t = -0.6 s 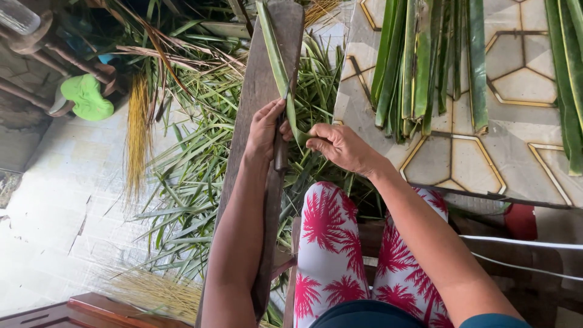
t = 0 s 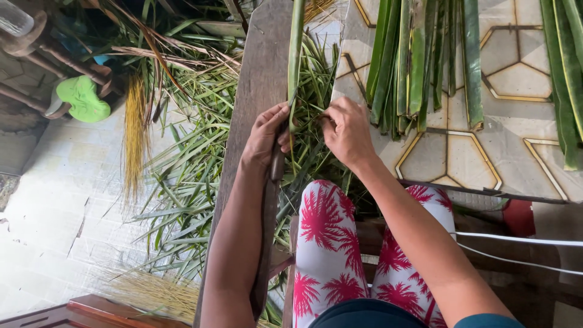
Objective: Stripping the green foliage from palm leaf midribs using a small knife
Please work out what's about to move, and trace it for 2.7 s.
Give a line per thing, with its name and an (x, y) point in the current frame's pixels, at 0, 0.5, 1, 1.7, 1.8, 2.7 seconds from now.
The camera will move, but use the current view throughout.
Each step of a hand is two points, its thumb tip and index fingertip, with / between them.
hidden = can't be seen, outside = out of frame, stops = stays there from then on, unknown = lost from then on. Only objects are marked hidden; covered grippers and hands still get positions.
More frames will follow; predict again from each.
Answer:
small wooden-handled knife: (280, 148) (273, 138) (275, 136) (276, 132) (276, 132) (277, 136)
long green palm leaf: (294, 66) (263, 65) (257, 66) (250, 64) (249, 63) (242, 62)
left hand: (285, 109)/(293, 106) (273, 106)/(281, 100) (274, 104)/(279, 99) (274, 104)/(280, 99) (274, 104)/(279, 99) (280, 106)/(285, 96)
right hand: (323, 118)/(324, 120) (314, 127)/(315, 120) (304, 130)/(306, 124) (298, 136)/(306, 129) (298, 136)/(306, 129) (325, 107)/(323, 105)

